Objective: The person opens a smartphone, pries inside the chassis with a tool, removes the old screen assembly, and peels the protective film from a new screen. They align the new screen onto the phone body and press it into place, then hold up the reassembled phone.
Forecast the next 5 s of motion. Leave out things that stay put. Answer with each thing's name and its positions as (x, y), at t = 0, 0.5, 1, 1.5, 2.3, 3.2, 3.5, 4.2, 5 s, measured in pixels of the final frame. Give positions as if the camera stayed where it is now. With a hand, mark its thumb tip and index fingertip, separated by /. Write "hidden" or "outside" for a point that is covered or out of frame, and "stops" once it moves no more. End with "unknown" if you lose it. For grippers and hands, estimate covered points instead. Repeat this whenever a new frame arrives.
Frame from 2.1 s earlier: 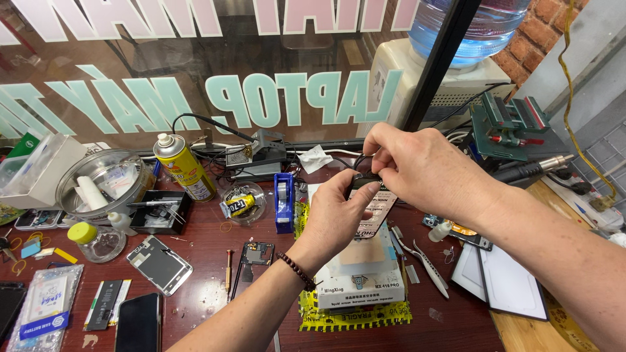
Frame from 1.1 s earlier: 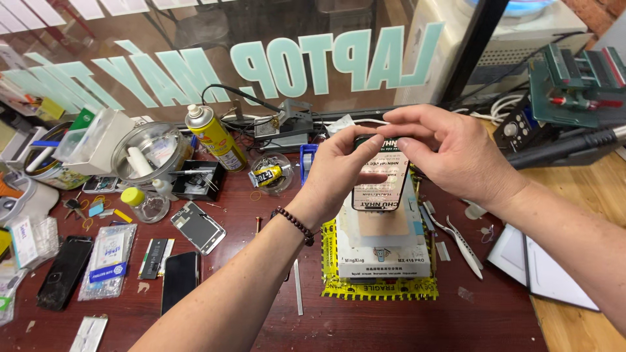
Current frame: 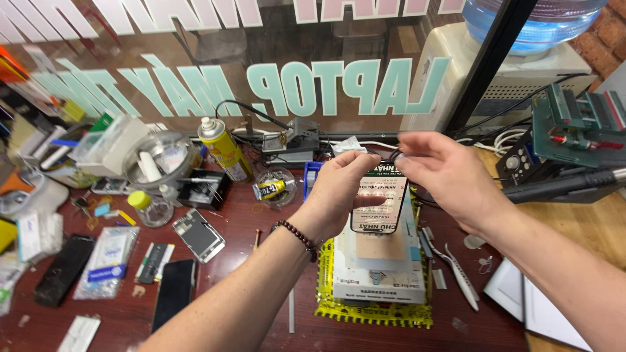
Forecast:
black smartphone: (379, 198) (388, 198) (386, 198) (358, 187) (207, 216) (313, 176) (377, 194) (384, 199) (382, 199)
gold precision screwdriver: (257, 241) (257, 241) (257, 241) (268, 246) (278, 252) (371, 138) (456, 113) (410, 112) (406, 118)
left hand: (376, 156)/(381, 164) (389, 156)/(391, 165) (386, 157)/(391, 166) (339, 142)/(346, 149) (184, 187)/(192, 189) (293, 140)/(301, 144) (365, 154)/(371, 160) (374, 158)/(384, 165) (377, 158)/(386, 165)
right hand: (411, 167)/(407, 143) (520, 319)/(522, 319) unknown

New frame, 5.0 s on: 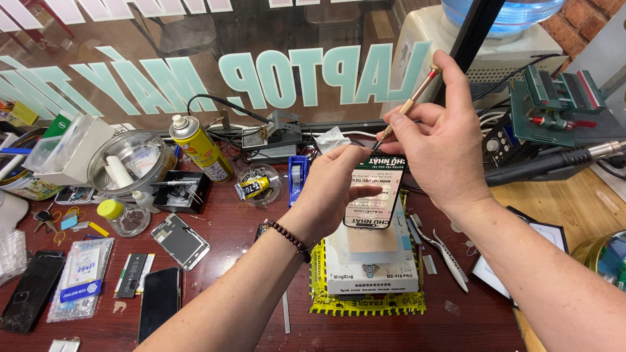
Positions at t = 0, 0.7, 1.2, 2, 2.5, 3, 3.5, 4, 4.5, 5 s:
black smartphone: (373, 192) (373, 191) (373, 191) (373, 190) (372, 192) (372, 192) (373, 192) (361, 196) (370, 207) (367, 202)
gold precision screwdriver: (405, 108) (396, 102) (386, 96) (383, 97) (384, 99) (381, 101) (380, 103) (428, 107) (409, 172) (395, 185)
left hand: (365, 149)/(375, 157) (364, 148)/(374, 155) (363, 146)/(373, 154) (360, 142)/(373, 148) (362, 144)/(374, 150) (361, 143)/(375, 149) (363, 144)/(376, 151) (346, 151)/(345, 155) (355, 171)/(351, 171) (358, 171)/(354, 169)
right hand: (394, 115)/(434, 55) (384, 116)/(414, 49) (376, 110)/(384, 46) (371, 112)/(382, 46) (371, 119)/(386, 47) (371, 117)/(381, 49) (371, 117)/(383, 49) (412, 119)/(448, 61) (392, 182)/(402, 151) (359, 228)/(387, 163)

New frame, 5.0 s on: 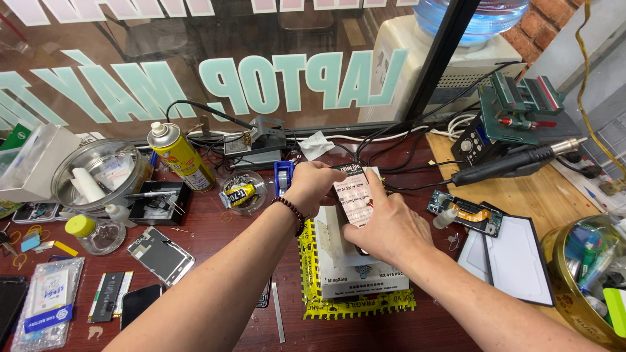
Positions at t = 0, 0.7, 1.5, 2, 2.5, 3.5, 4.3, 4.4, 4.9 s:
black smartphone: (357, 203) (358, 212) (359, 212) (359, 212) (359, 212) (359, 212) (352, 213) (354, 213) (371, 185)
gold precision screwdriver: (384, 186) (390, 198) (405, 169) (406, 177) (408, 179) (376, 161) (383, 200) (385, 199) (423, 120)
left hand: (344, 174)/(339, 172) (319, 176)/(323, 180) (328, 208)/(317, 207) (315, 205)/(310, 205) (304, 195)/(302, 200) (323, 166)/(329, 186) (333, 183)/(326, 188) (335, 182)/(325, 186) (352, 155)/(355, 151)
right hand: (349, 230)/(372, 165) (376, 200)/(383, 191) (397, 172)/(388, 175) (400, 181)/(391, 181) (397, 183)/(389, 185) (367, 172)/(370, 183) (373, 204)/(374, 213) (374, 202)/(375, 210) (405, 129)/(399, 133)

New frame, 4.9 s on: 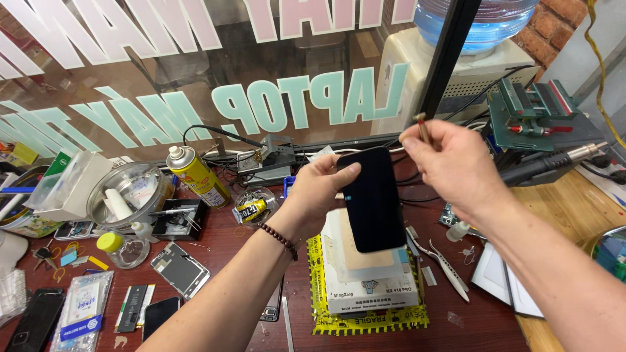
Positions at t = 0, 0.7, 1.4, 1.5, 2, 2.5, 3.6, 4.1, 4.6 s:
black smartphone: (372, 199) (370, 199) (371, 202) (371, 202) (368, 200) (367, 199) (359, 200) stops
gold precision screwdriver: (425, 133) (411, 143) (407, 153) (404, 154) (396, 160) (409, 153) (389, 116) stops
left hand: (356, 169)/(360, 165) (369, 182)/(374, 168) (374, 182)/(379, 168) (373, 181)/(379, 168) (373, 175)/(371, 165) (378, 169)/(378, 159) (365, 168)/(368, 160) stops
right hand: (407, 142)/(402, 147) (394, 154)/(401, 129) (391, 163)/(392, 136) (391, 163)/(390, 135) (391, 162)/(386, 142) (391, 162)/(391, 144) (387, 110)/(407, 71) stops

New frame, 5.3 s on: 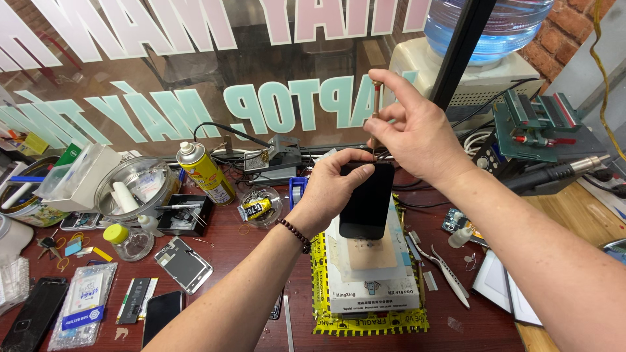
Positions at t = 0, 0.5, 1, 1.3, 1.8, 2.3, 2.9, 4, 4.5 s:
gold precision screwdriver: (376, 115) (380, 116) (373, 116) (380, 116) (379, 118) (383, 120) (383, 123) (432, 286) (432, 286)
left hand: (373, 170)/(375, 162) (370, 169)/(373, 162) (369, 168)/(372, 161) (371, 171)/(375, 163) (372, 173)/(375, 164) (374, 175)/(377, 166) (372, 175)/(375, 167) (325, 182)/(334, 180) (336, 190)/(345, 197)
right hand: (368, 125)/(374, 74) (371, 131)/(381, 76) (366, 133)/(374, 76) (367, 132)/(380, 75) (368, 131)/(379, 78) (370, 131)/(382, 77) (372, 134)/(382, 77) (433, 245)/(431, 246) (416, 207)/(405, 203)

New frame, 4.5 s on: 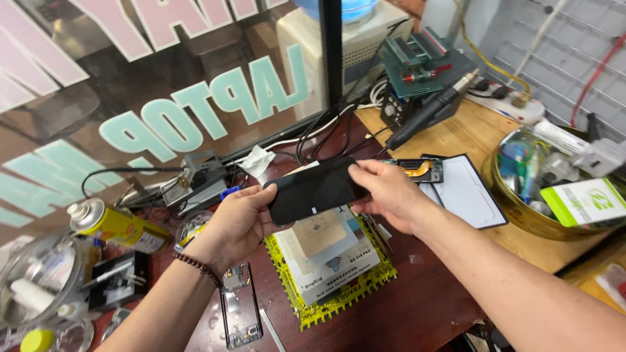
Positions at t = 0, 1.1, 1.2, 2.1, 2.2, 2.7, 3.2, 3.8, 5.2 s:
black smartphone: (315, 191) (317, 197) (317, 196) (304, 190) (309, 189) (313, 186) (310, 178) (315, 198) (313, 200)
left hand: (273, 187)/(284, 190) (292, 181)/(307, 180) (293, 178)/(308, 176) (287, 168)/(302, 166) (283, 169)/(299, 165) (290, 156)/(296, 158) (285, 149)/(293, 148) (281, 153)/(294, 153) (282, 148)/(295, 153)
right hand: (351, 172)/(342, 172) (339, 187)/(328, 193) (339, 184)/(327, 192) (312, 178)/(307, 178) (319, 176)/(316, 164) (333, 179)/(325, 166) (333, 176)/(319, 170) (329, 154)/(320, 159) (319, 146)/(305, 151)

